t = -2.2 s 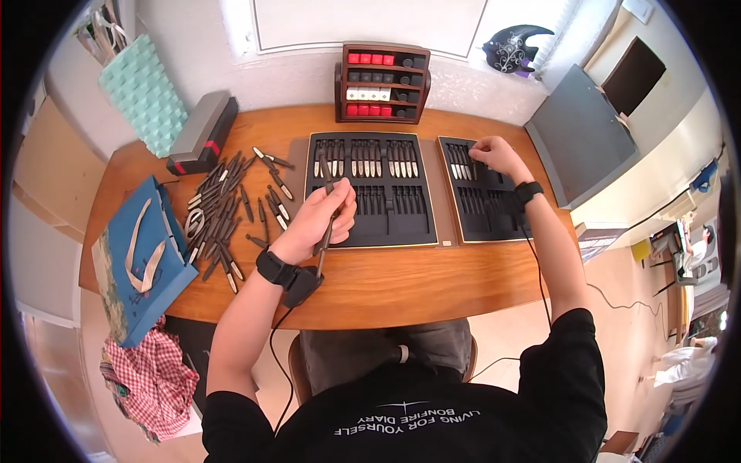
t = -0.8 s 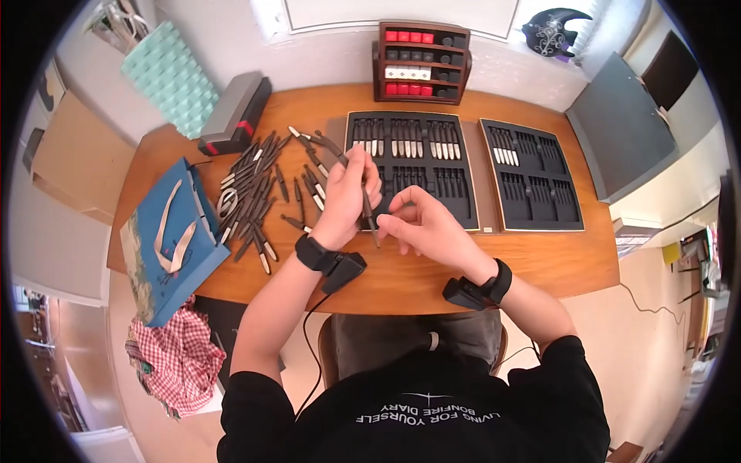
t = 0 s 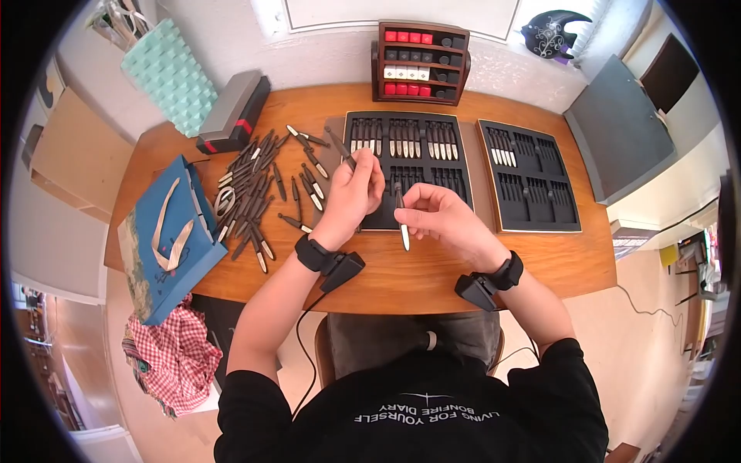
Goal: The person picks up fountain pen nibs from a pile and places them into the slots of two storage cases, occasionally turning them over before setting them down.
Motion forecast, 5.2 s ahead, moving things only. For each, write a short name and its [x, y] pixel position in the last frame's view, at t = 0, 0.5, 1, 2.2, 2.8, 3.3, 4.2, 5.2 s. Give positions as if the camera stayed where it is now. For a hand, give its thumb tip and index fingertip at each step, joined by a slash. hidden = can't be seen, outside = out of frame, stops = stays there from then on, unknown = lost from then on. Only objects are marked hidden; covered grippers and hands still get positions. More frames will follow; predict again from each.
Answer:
dark pen-shaped nib with silver tip: [402, 218] [527, 140] [519, 150] hidden [519, 151] stops
dark pen-shaped nib with silver tip: [345, 152] [343, 152] hidden [486, 148] [533, 143] [522, 150] hidden [524, 152]
right hand: [401, 213]/[406, 210] [522, 136]/[525, 135] [519, 147]/[521, 149] [497, 137]/[493, 136] [533, 129]/[530, 132] [524, 146]/[526, 146] [527, 153]/[528, 154] [536, 140]/[530, 132]

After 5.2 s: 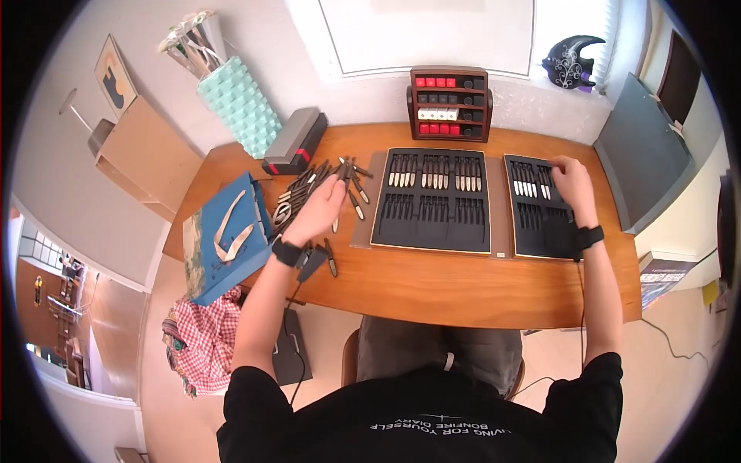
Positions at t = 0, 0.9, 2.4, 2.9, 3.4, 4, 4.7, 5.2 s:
dark pen-shaped nib with silver tip: hidden [518, 186] [552, 184] stops
dark pen-shaped nib with silver tip: hidden [422, 189] [433, 203] [435, 210] [531, 160] [553, 183] stops
dark pen-shaped nib with silver tip: hidden [406, 239] [407, 255] stops
left hand: [346, 184]/[344, 198] [420, 203]/[420, 220] [432, 218]/[429, 233] [434, 221]/[433, 239] stops
right hand: [554, 169]/[548, 163] [520, 169]/[519, 172] [554, 186]/[554, 183] [470, 204]/[462, 201] [529, 159]/[531, 159] [555, 179]/[557, 177] [556, 179]/[560, 181] [555, 177]/[560, 184]

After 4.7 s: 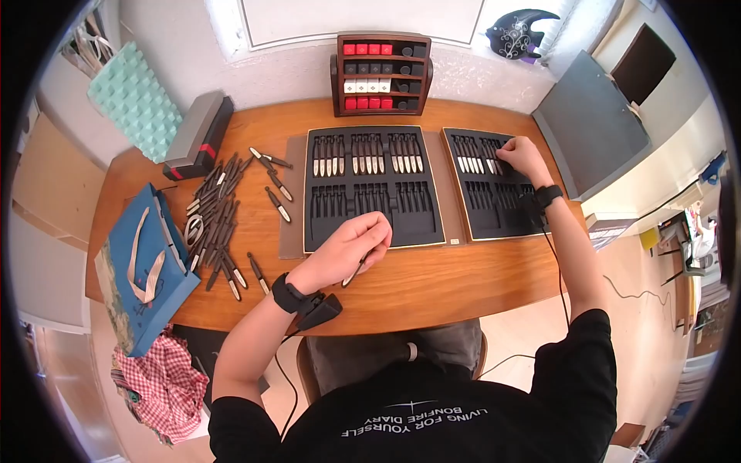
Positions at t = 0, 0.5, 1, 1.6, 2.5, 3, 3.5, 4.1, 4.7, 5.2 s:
dark pen-shaped nib with silver tip: [358, 266] [356, 267] [356, 267] [357, 267] [356, 268] [359, 271] [360, 271] [360, 261] [417, 243] [503, 158]
right hand: [501, 152]/[505, 153] [499, 150]/[503, 156] [500, 153]/[507, 159] [504, 156]/[505, 146] [507, 169]/[498, 166] [508, 190]/[498, 166] [513, 195]/[495, 165] [486, 208]/[474, 191] [410, 236]/[411, 229] [499, 149]/[502, 151]

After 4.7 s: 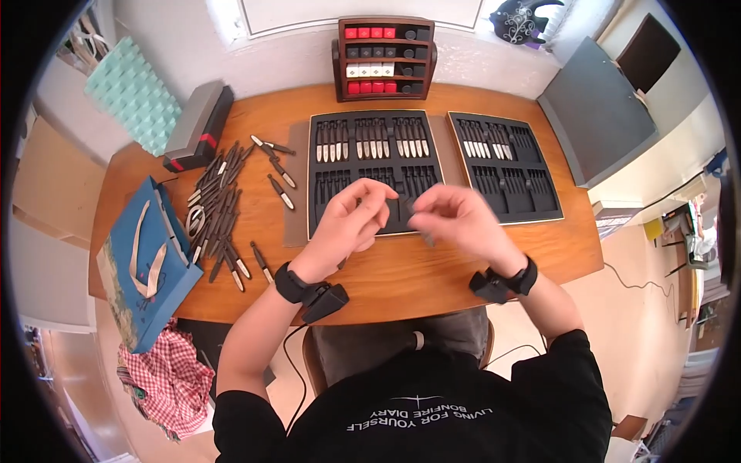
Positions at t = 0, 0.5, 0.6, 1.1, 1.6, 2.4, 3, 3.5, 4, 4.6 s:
dark pen-shaped nib with silver tip: [425, 228] [510, 143] stops
dark pen-shaped nib with silver tip: hidden hidden hidden hidden hidden hidden [359, 195] [455, 193] [531, 137] [516, 144]
dark pen-shaped nib with silver tip: hidden hidden hidden hidden hidden hidden [359, 214] [458, 207] [427, 211] [425, 215]
left hand: [381, 190]/[393, 204] [380, 193]/[389, 212] [379, 195]/[388, 213] [383, 199]/[391, 217] [389, 203]/[397, 219] [272, 261]/[245, 268] [338, 219]/[344, 230] [436, 215]/[435, 229] [428, 218]/[426, 234] [430, 220]/[423, 237]
right hand: [417, 221]/[419, 214] [505, 134]/[508, 136] [506, 136]/[510, 136] [511, 147]/[512, 146] [534, 143]/[525, 131] [528, 143]/[518, 135] [522, 148]/[513, 141] [454, 179]/[437, 190] [528, 128]/[524, 131] [518, 139]/[517, 139]

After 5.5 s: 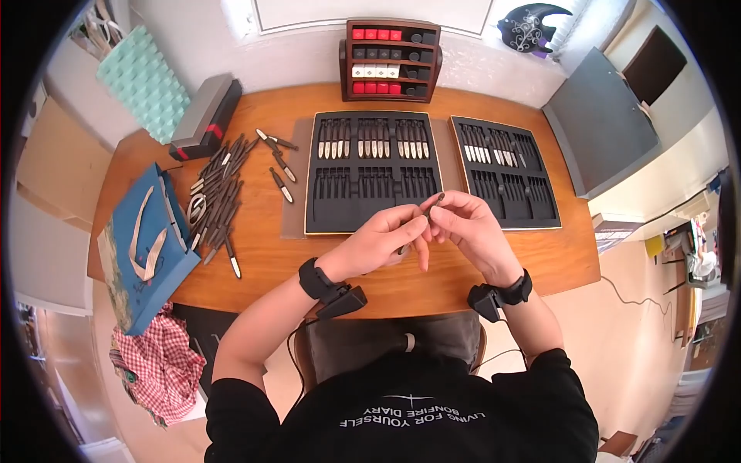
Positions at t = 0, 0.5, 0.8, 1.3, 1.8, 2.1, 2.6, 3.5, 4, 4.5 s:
dark pen-shaped nib with silver tip: [427, 212] [538, 142] [525, 151] stops
dark pen-shaped nib with silver tip: [401, 249] hidden hidden hidden [388, 245] [404, 241] [448, 223] [530, 151] [527, 153] hidden
left hand: [420, 215]/[425, 236] [416, 213]/[421, 234] [418, 214]/[421, 234] [418, 213]/[420, 232] [389, 206]/[389, 211] [391, 205]/[398, 213] [392, 198]/[421, 204] [395, 195]/[422, 207] [399, 203]/[423, 211] [269, 229]/[242, 219]
right hand: [436, 210]/[428, 212] [541, 130]/[538, 128] [522, 142]/[521, 141] [525, 149]/[525, 149] [483, 189]/[474, 185] [414, 224]/[417, 222] [447, 219]/[445, 214] [528, 141]/[527, 141] [532, 153]/[532, 152] [512, 145]/[504, 130]

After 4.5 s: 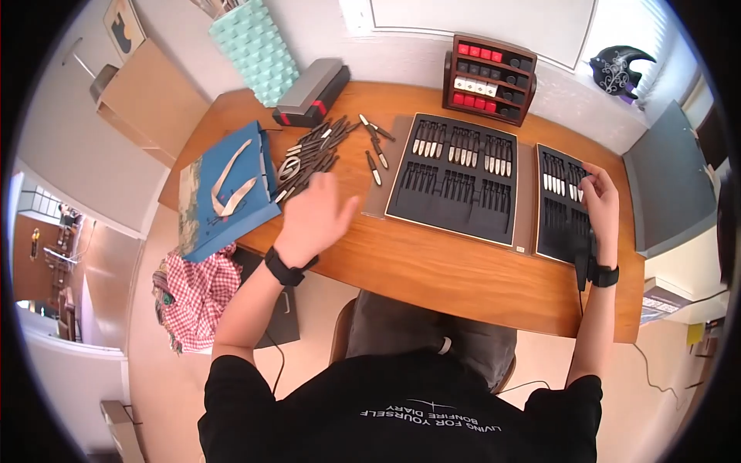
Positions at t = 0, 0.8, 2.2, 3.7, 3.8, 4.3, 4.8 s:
dark pen-shaped nib with silver tip: hidden hidden [432, 201] [604, 193] stops
bunch of dark silver-tipped nibs: [310, 176] [310, 161] [407, 141] [425, 141] [425, 141] [443, 159] [452, 179]
left hand: [355, 201]/[333, 186] [320, 175]/[311, 167] [418, 135]/[420, 153] [430, 145]/[429, 162] [430, 144]/[430, 162] [446, 157]/[444, 178] [463, 179]/[461, 193]
right hand: [585, 181]/[581, 166] [578, 189]/[571, 183] [428, 194]/[432, 192] [606, 191]/[606, 188] [606, 193]/[605, 192] [609, 190]/[605, 184] [487, 175]/[482, 177]

